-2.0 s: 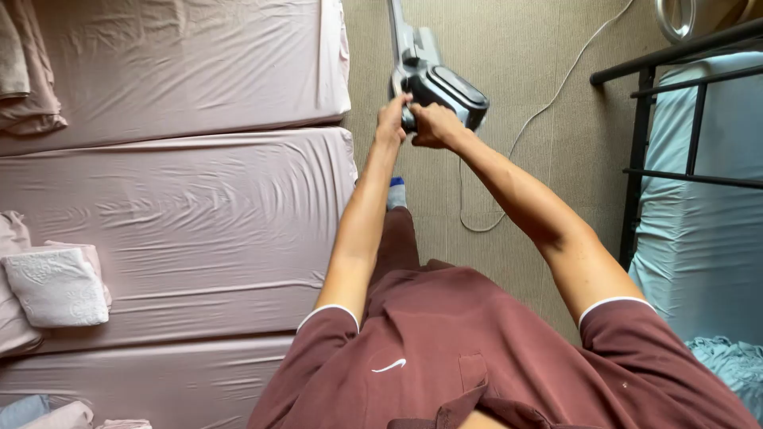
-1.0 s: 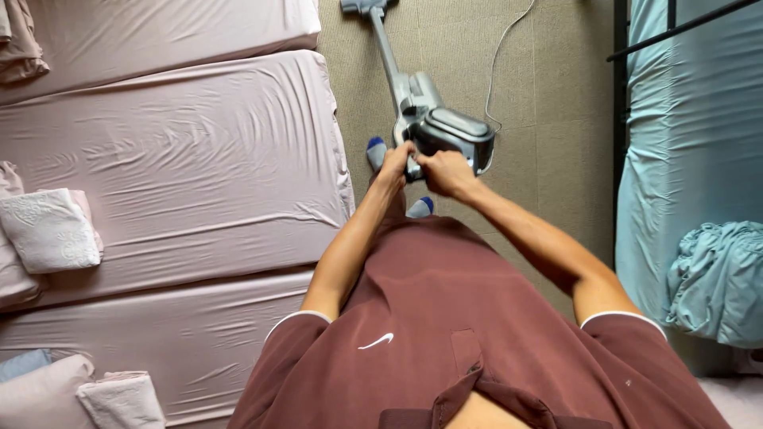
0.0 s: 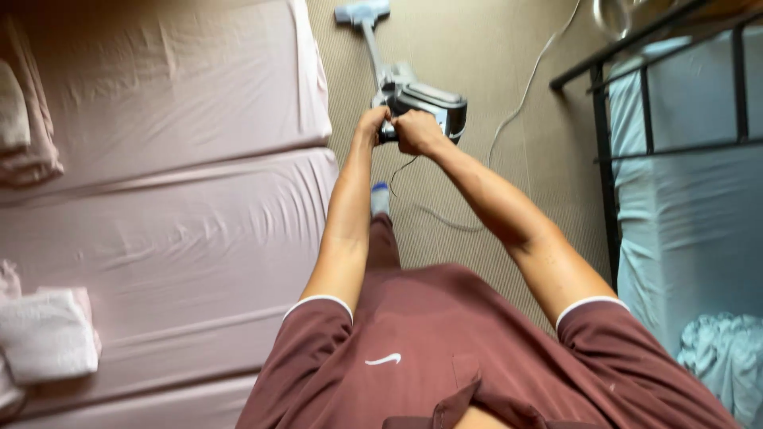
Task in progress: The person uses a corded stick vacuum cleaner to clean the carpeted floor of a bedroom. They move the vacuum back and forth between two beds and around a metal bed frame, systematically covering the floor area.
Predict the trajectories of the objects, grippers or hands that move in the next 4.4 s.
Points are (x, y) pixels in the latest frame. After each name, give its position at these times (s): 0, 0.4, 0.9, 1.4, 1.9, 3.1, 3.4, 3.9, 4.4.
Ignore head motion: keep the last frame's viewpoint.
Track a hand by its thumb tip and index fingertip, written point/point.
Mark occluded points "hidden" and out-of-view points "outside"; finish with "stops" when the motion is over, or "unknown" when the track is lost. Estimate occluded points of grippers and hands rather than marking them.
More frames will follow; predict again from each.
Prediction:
grey corded stick vacuum cleaner: (410, 95) (402, 47) (448, 145) (452, 226) (437, 258) (481, 15) outside (515, 22) (502, 96)
left hand: (398, 121)/(393, 119) (390, 74)/(385, 73) (432, 169)/(424, 171) (429, 244)/(421, 240) (411, 282)/(410, 284) (446, 54)/(445, 58) (462, 9)/(463, 10) (484, 48)/(483, 52) (472, 116)/(462, 121)
right hand: (404, 137)/(401, 135) (396, 89)/(392, 82) (441, 199)/(438, 187) (438, 280)/(435, 267) (423, 317)/(420, 310) (470, 62)/(466, 61) (487, 22)/(476, 24) (503, 69)/(495, 64) (481, 140)/(480, 131)

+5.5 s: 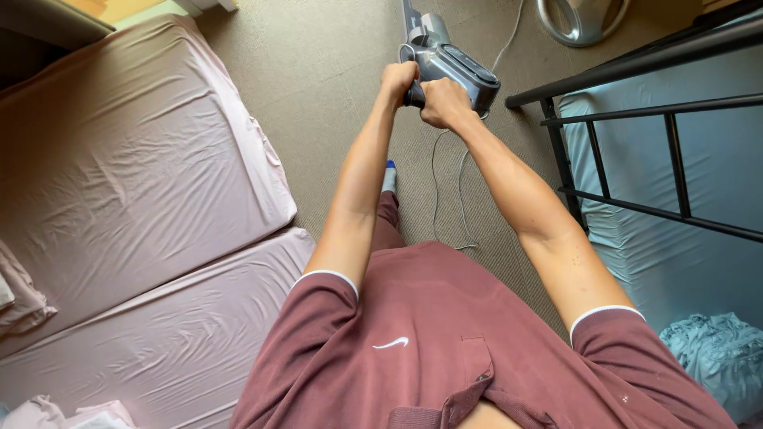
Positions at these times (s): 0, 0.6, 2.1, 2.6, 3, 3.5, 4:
grey corded stick vacuum cleaner: (444, 62) (459, 191) (497, 378) (532, 384) (510, 336) (469, 261) (436, 178)
left hand: (414, 76)/(414, 81) (443, 204)/(432, 197) (482, 382)/(476, 372) (519, 390)/(509, 380) (497, 343)/(489, 334) (459, 276)/(451, 269) (426, 200)/(419, 196)
right hand: (434, 109)/(425, 105) (453, 239)/(449, 229) outside/(504, 424) outside (528, 389)/(524, 382) (485, 313)/(481, 303) (454, 229)/(449, 221)

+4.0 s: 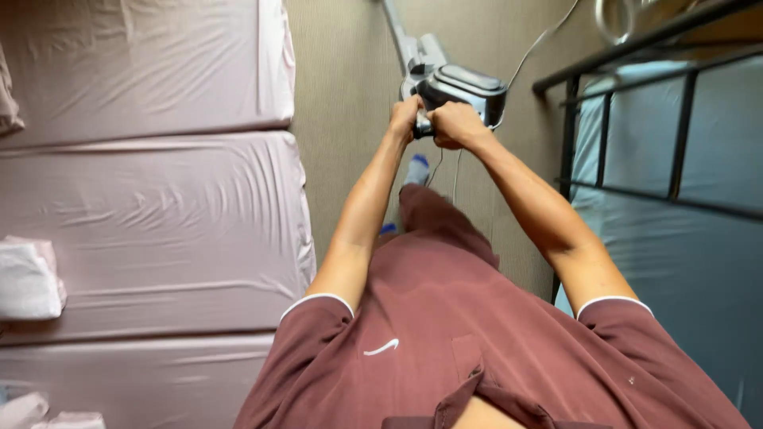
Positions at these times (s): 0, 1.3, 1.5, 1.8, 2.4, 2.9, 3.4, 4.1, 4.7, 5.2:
grey corded stick vacuum cleaner: (441, 79) (440, 238) (450, 264) (471, 299) (435, 244) (384, 178) (390, 255) (399, 342) (392, 297) (395, 209)
left hand: (424, 106)/(419, 108) (421, 249)/(417, 246) (432, 274)/(428, 272) (456, 312)/(455, 312) (422, 259)/(421, 258) (370, 192)/(371, 195) (377, 267)/(363, 254) (383, 344)/(370, 328) (374, 303)/(368, 292) (378, 222)/(370, 212)
right hand: (441, 135)/(439, 129) (438, 299)/(437, 291) (454, 325)/(452, 319) (482, 362)/(479, 357) (445, 302)/(442, 295) (381, 235)/(380, 226) (386, 314)/(386, 306) (397, 409)/(395, 404) (389, 362)/(386, 355) (391, 264)/(390, 256)

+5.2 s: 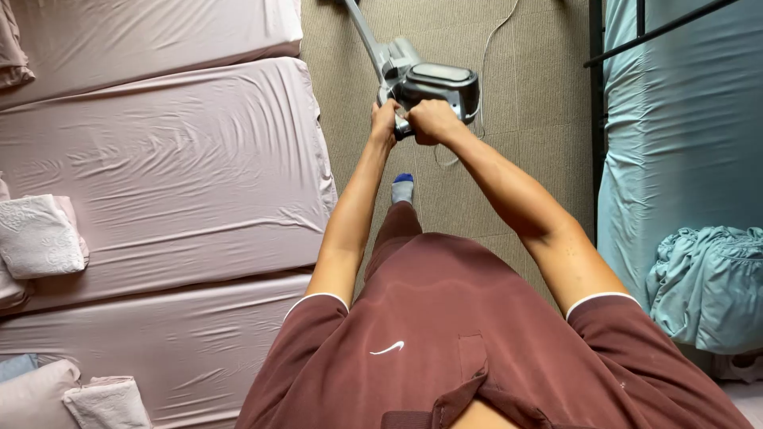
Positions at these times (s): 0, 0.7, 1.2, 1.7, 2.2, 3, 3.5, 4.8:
grey corded stick vacuum cleaner: (417, 77) (454, 184) (444, 245) (423, 300) (443, 233) (470, 129) (456, 171) (476, 225)
left hand: (399, 105)/(388, 101) (433, 200)/(419, 190) (422, 272)/(416, 259) (399, 320)/(394, 304) (416, 258)/(410, 244) (431, 150)/(428, 147) (432, 192)/(413, 175) (453, 240)/(431, 223)
right hand: (420, 132)/(418, 126) (457, 239)/(453, 232) (445, 311)/(440, 309) (411, 362)/(410, 359) (430, 289)/(428, 287) (454, 182)/(444, 178) (439, 230)/(437, 220) (461, 283)/(462, 269)

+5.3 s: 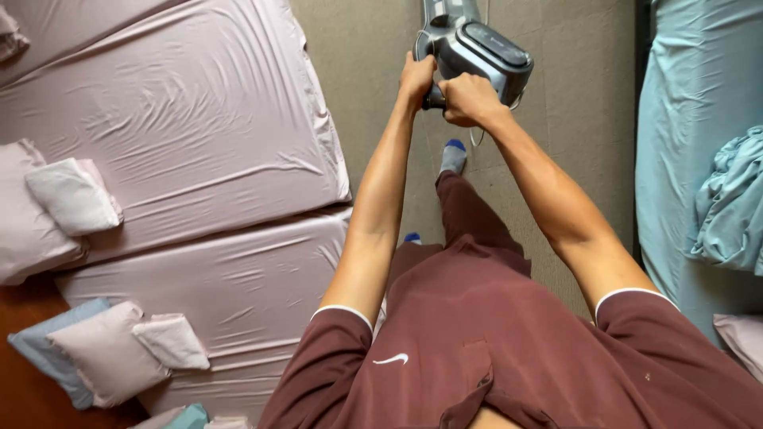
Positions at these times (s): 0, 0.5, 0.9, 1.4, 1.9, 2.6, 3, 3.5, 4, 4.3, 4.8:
grey corded stick vacuum cleaner: (467, 40) (451, 122) (425, 210) (429, 275) (433, 273) (413, 161) (408, 206) (436, 295) (443, 350) (440, 386) (453, 377)
left hand: (429, 64)/(426, 64) (424, 159)/(421, 152) (401, 233)/(398, 226) (415, 295)/(406, 280) (419, 301)/(412, 288) (392, 183)/(392, 183) (396, 230)/(392, 221) (414, 298)/(409, 290) (421, 349)/(415, 339) (422, 388)/(414, 373) (431, 379)/(421, 355)
right hand: (454, 112)/(448, 103) (442, 198)/(439, 192) (419, 280)/(420, 280) (429, 352)/(431, 350) (436, 356)/(438, 349) (414, 220)/(411, 215) (407, 276)/(407, 268) (435, 362)/(432, 352) (441, 415)/(437, 405) outside/(428, 428) outside/(439, 418)

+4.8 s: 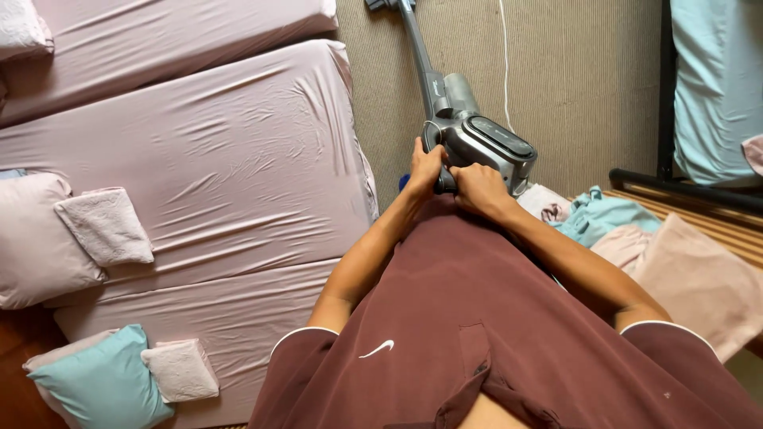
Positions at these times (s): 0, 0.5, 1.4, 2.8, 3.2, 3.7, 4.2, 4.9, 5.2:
grey corded stick vacuum cleaner: (472, 129) outside (470, 37) outside outside outside outside outside outside
left hand: (442, 154)/(426, 140) (418, 11)/(410, 8) (452, 100)/(434, 94) outside outside outside outside outside outside
right hand: (457, 197)/(455, 182) (440, 47)/(440, 35) (474, 121)/(469, 119) outside outside outside outside outside outside

